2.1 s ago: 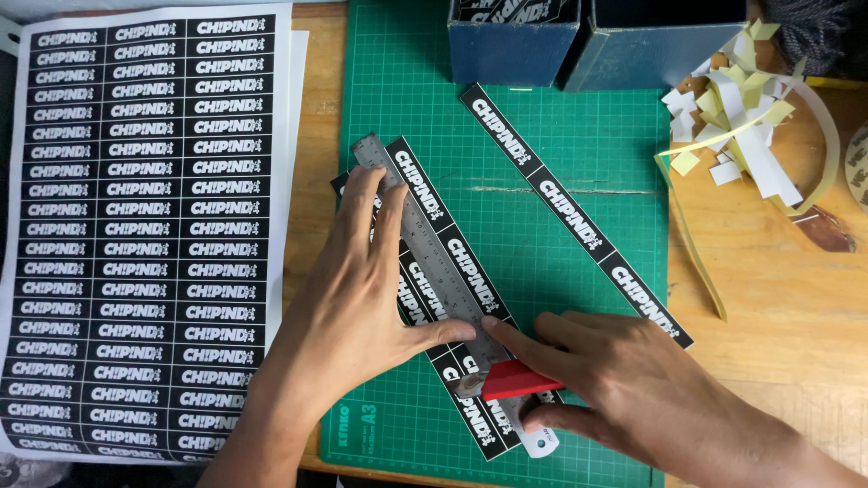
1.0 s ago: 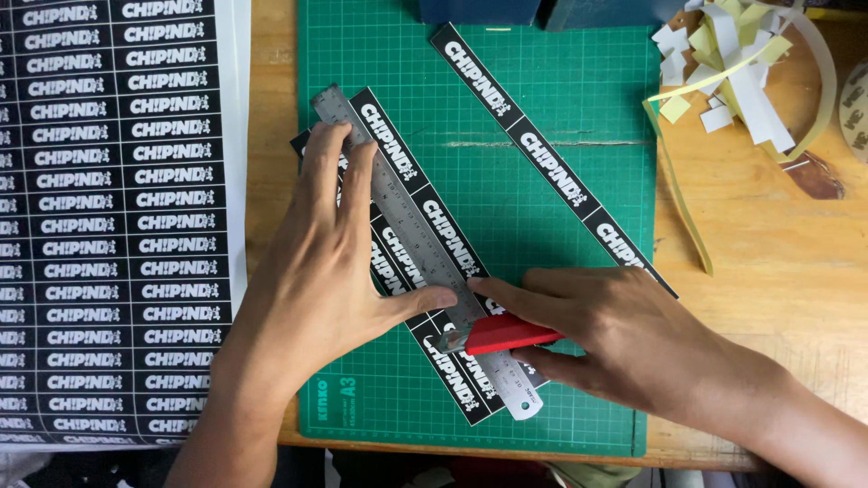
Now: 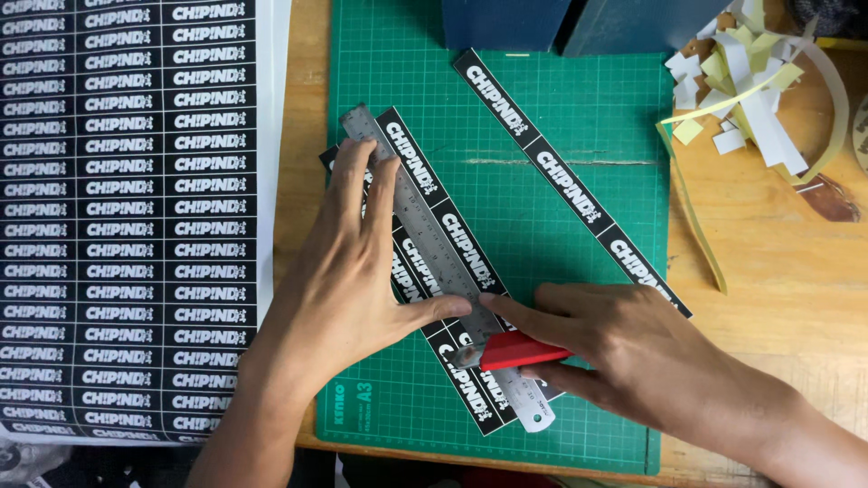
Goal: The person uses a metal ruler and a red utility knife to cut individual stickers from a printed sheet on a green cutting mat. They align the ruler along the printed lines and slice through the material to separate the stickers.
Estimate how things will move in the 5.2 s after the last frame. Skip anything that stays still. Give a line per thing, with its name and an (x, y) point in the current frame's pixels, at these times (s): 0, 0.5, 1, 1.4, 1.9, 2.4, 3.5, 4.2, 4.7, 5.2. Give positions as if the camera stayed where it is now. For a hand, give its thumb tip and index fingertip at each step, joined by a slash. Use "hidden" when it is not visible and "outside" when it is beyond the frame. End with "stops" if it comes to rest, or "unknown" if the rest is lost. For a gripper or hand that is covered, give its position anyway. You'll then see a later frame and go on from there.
left hand: (470, 311)/(387, 157) (470, 311)/(385, 157) (470, 311)/(386, 161) (475, 312)/(385, 159) (476, 308)/(390, 161) (473, 308)/(394, 172) (475, 311)/(398, 175) (475, 314)/(398, 174) (472, 317)/(392, 168) (475, 311)/(392, 167)

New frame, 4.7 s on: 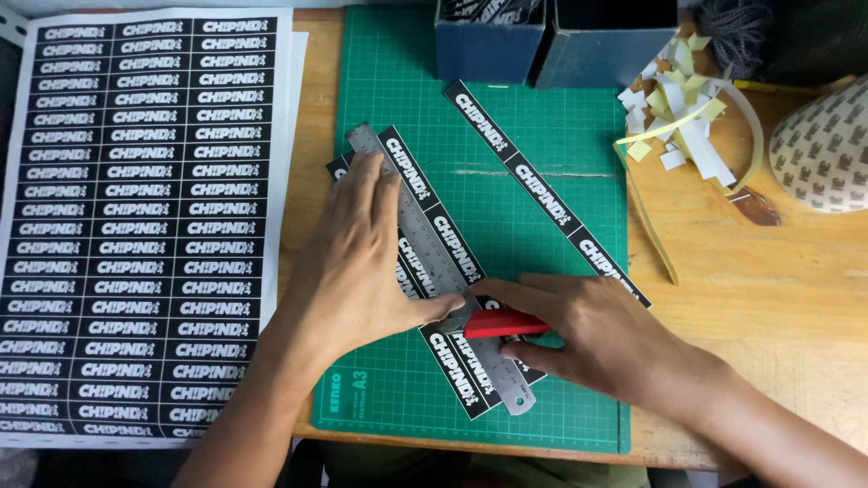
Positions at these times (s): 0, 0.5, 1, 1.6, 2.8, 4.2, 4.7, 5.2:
red utility knife: (495, 323) (497, 322) (498, 322) (497, 321) (377, 81) (381, 73) (490, 150) (500, 187)
right hand: (502, 353)/(471, 289) (502, 354)/(464, 286) (515, 347)/(475, 271) (522, 346)/(475, 271) (396, 128)/(402, 115) (400, 132)/(400, 111) (470, 204)/(498, 178) (490, 227)/(507, 204)

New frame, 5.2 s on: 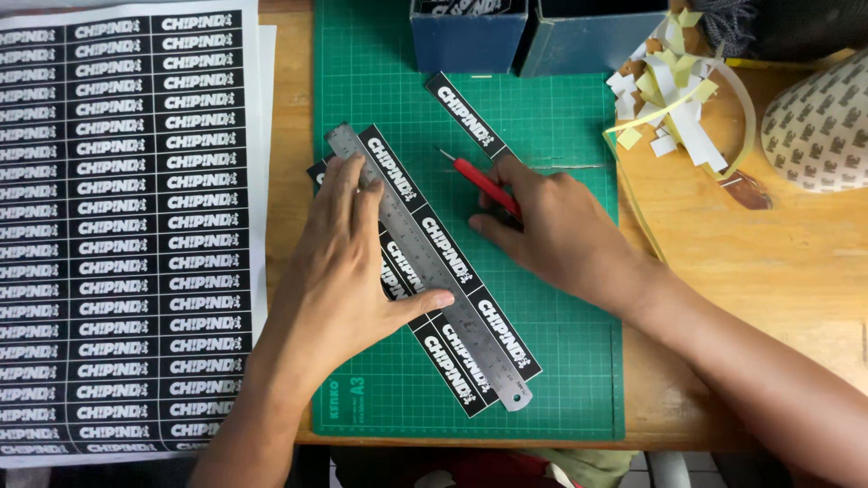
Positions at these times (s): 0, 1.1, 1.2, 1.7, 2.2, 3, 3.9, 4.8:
red utility knife: (486, 184) (467, 218) (466, 222) (464, 218) stops
right hand: (478, 226)/(494, 201) (479, 308)/(495, 228) (475, 310)/(489, 230) (461, 286)/(497, 226) stops

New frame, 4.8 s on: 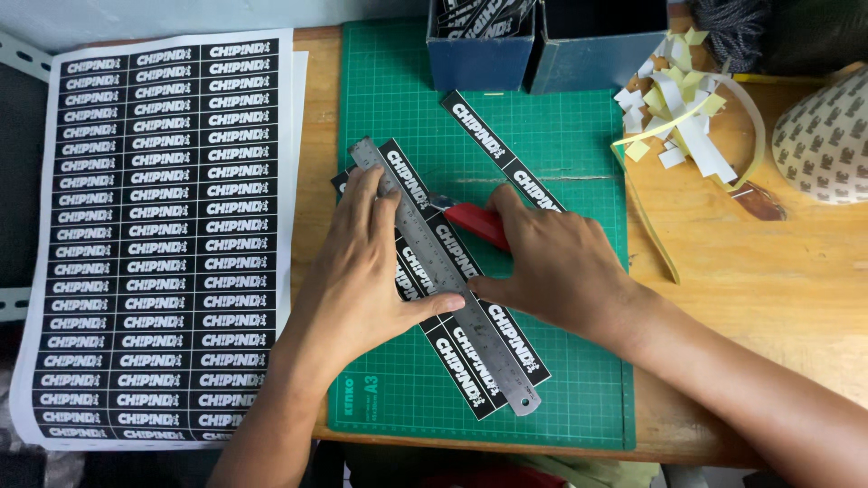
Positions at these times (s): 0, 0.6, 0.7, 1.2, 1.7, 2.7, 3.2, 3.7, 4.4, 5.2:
red utility knife: (475, 221) (478, 222) (477, 223) (474, 228) (474, 227) (389, 118) (391, 110) (391, 109) (392, 108) (406, 97)
right hand: (472, 285)/(507, 228) (474, 272)/(498, 219) (477, 272)/(497, 220) (476, 273)/(496, 222) (476, 272)/(497, 223) (402, 170)/(403, 149) (402, 169)/(402, 145) (401, 169)/(402, 145) (398, 168)/(401, 143) (413, 148)/(418, 133)

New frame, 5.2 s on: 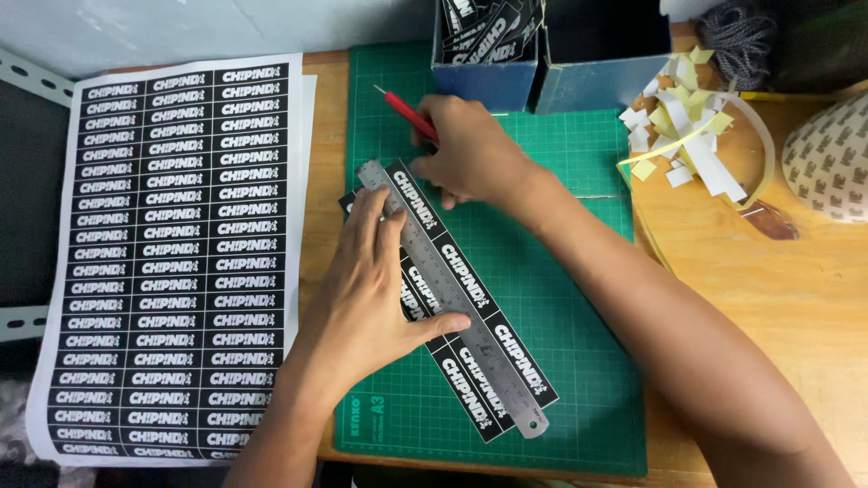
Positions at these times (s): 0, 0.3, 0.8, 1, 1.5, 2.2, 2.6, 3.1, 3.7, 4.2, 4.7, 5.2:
red utility knife: (411, 115) (412, 117) (414, 119) (412, 121) (527, 294) (527, 319) (526, 318) (525, 317) (520, 319) (520, 326) (515, 332) (483, 228)
left hand: (472, 321)/(400, 211) (471, 321)/(397, 212) (472, 320)/(400, 217) (471, 334)/(402, 215) (472, 340)/(398, 219) (474, 341)/(400, 217) (475, 339)/(399, 216) (474, 338)/(397, 211) (476, 342)/(398, 209) stops
right hand: (419, 164)/(424, 150) (418, 162)/(431, 148) (419, 165)/(433, 150) (416, 162)/(431, 150) (503, 334)/(532, 317) (519, 369)/(546, 337) (519, 368)/(541, 333) (510, 370)/(540, 334) (510, 372)/(531, 328) (513, 386)/(540, 333) (515, 390)/(536, 345) (476, 264)/(481, 251)

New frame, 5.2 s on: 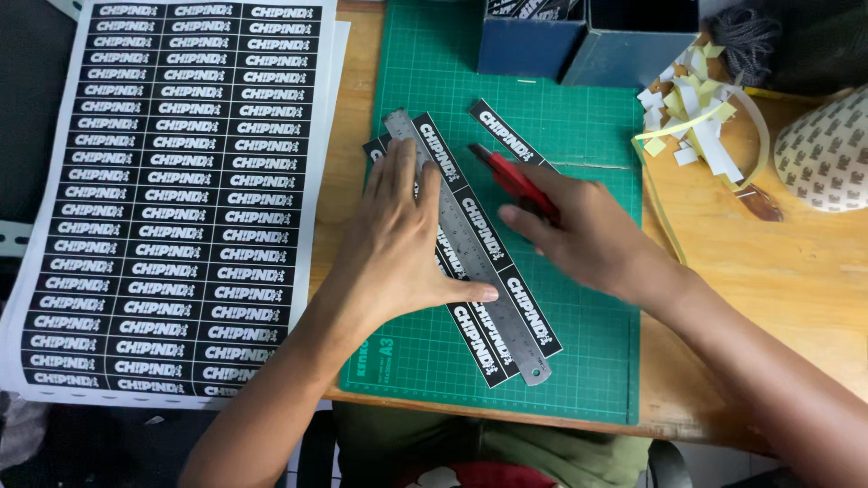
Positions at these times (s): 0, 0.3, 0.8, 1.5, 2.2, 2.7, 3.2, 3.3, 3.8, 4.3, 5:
red utility knife: (514, 180) (438, 132) (431, 133) (422, 141) (422, 152) (435, 177) (456, 219) (459, 219) (478, 250) (498, 280) (521, 316)
left hand: (494, 298)/(430, 174) (491, 297)/(431, 173) (494, 296)/(428, 160) (494, 294)/(425, 154) (493, 296)/(423, 153) (494, 297)/(425, 164) (490, 299)/(425, 183) stops
right hand: (504, 213)/(507, 204) (442, 160)/(432, 127) (440, 155)/(421, 127) (429, 154)/(415, 114) (433, 165)/(416, 133) (450, 196)/(431, 156) (475, 247)/(454, 199) (477, 248)/(457, 197) (485, 292)/(477, 231) (512, 332)/(499, 263) (532, 374)/(518, 302)

